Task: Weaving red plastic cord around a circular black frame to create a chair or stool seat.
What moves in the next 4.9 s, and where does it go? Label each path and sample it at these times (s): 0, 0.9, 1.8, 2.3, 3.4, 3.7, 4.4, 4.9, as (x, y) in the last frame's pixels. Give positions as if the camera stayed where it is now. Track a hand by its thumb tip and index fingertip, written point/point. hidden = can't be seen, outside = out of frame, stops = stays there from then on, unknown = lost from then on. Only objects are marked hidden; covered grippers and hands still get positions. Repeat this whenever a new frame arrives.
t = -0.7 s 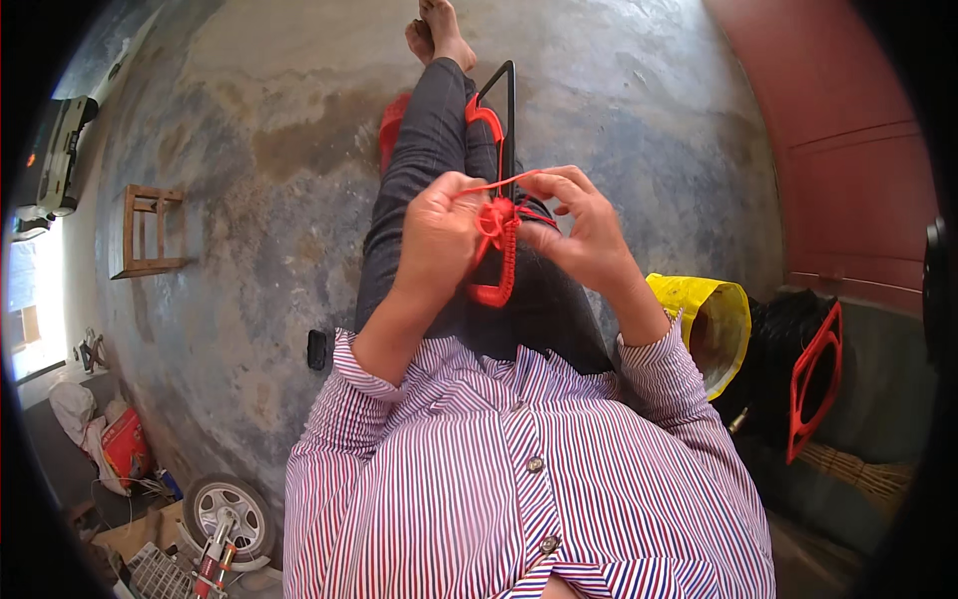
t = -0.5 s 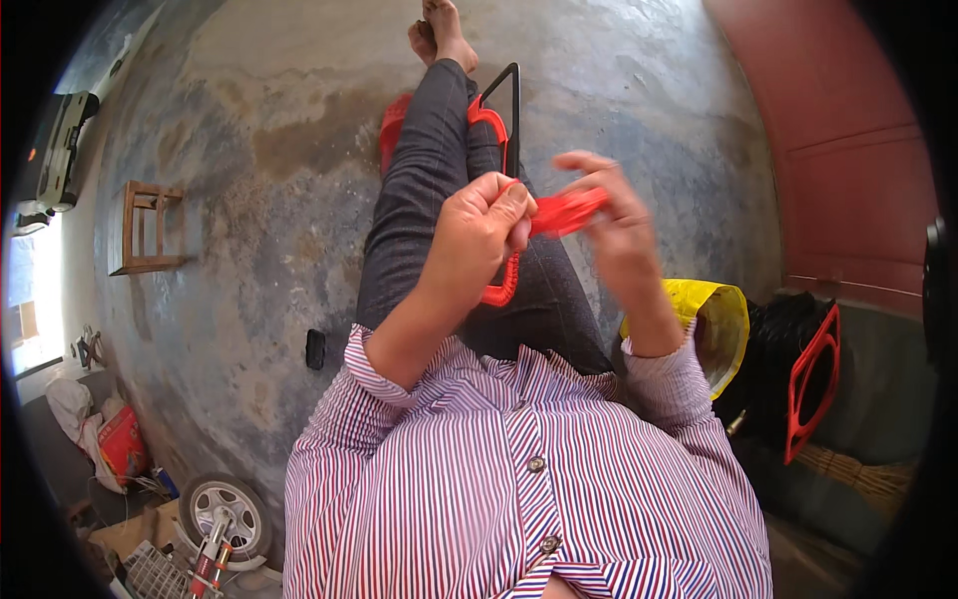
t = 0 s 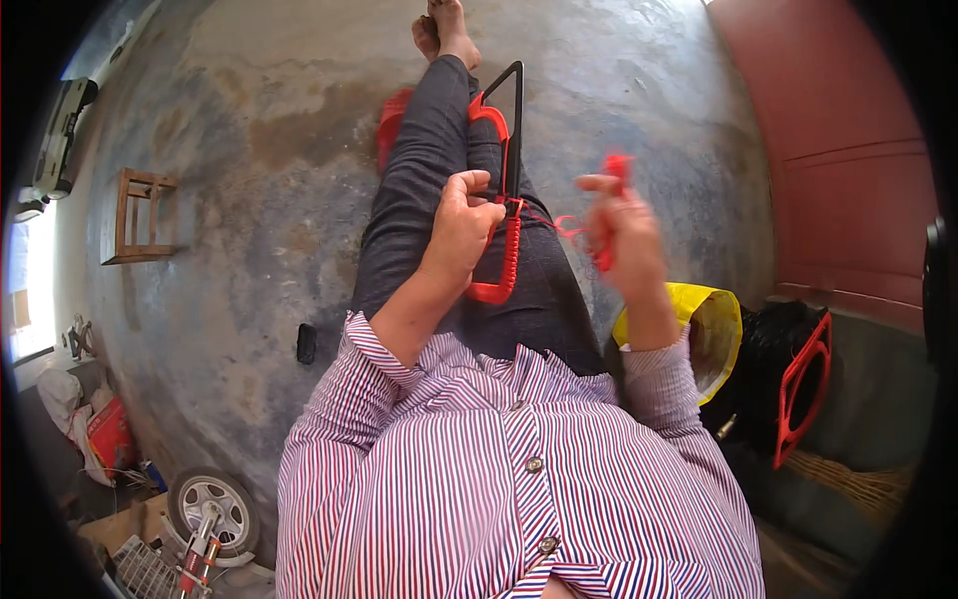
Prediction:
red plastic cord bundle: (611, 210) (595, 223) (486, 236) (528, 207) (560, 241) (573, 215) (529, 251) (553, 216)
left hand: (498, 202)/(491, 180) (509, 208)/(496, 179) (479, 223)/(493, 208) (493, 222)/(495, 210) (508, 212)/(516, 193) (506, 200)/(512, 197) (505, 188)/(507, 194) (506, 205)/(510, 193)
right hand: (605, 191)/(590, 196) (611, 204)/(578, 224) (548, 208)/(537, 211) (530, 221)/(530, 220) (552, 254)/(542, 240) (555, 197)/(553, 208) (508, 274)/(528, 275) (533, 208)/(533, 226)

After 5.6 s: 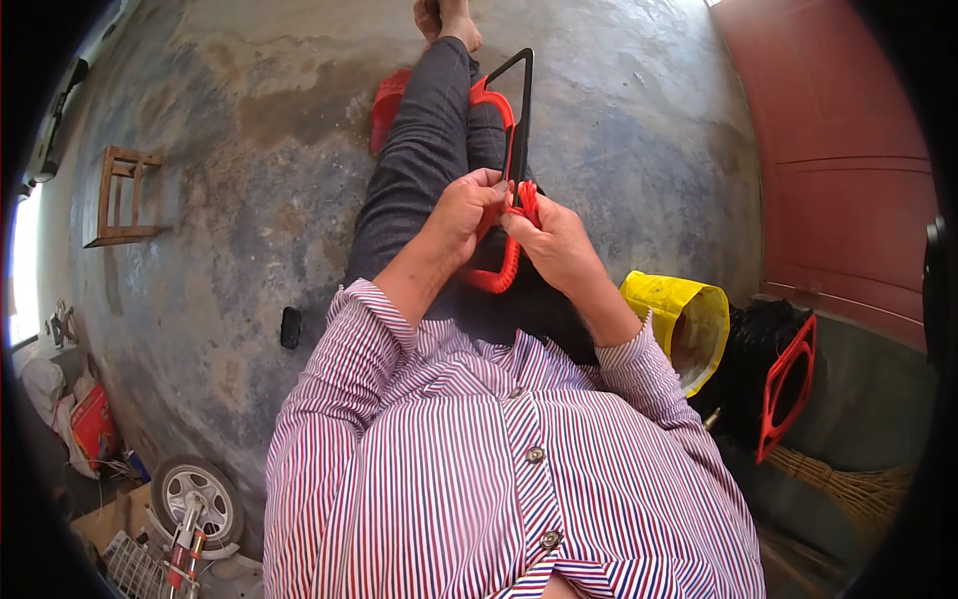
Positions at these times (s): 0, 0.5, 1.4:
red plastic cord bundle: (528, 205) (675, 196) (522, 215)
left hand: (506, 182)/(512, 180) (547, 213)/(548, 198) (518, 176)/(519, 196)
right hand: (510, 216)/(512, 218) (679, 177)/(655, 167) (525, 218)/(528, 190)

